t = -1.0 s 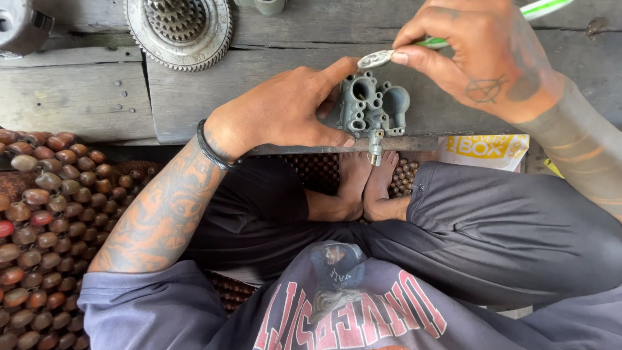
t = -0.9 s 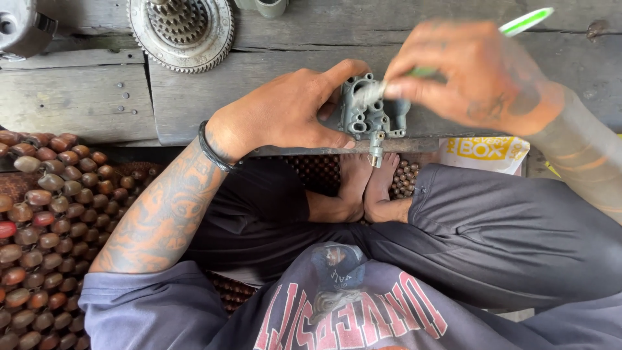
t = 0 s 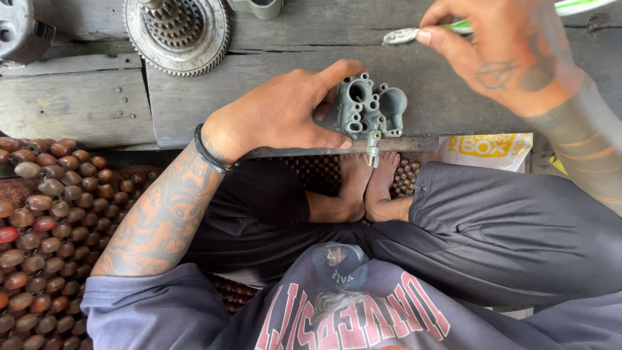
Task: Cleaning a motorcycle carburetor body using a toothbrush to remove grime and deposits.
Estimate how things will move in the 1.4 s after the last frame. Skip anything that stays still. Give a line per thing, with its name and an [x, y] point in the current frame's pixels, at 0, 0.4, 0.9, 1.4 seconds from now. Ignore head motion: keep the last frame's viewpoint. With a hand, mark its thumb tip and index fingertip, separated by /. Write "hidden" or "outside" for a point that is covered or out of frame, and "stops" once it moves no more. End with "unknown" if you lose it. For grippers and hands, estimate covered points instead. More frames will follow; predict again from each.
green and white toothbrush: [463, 26] [452, 48] [447, 45] [445, 48]
right hand: [420, 44]/[428, 38] [422, 71]/[426, 61] [417, 74]/[421, 66] [421, 75]/[420, 65]

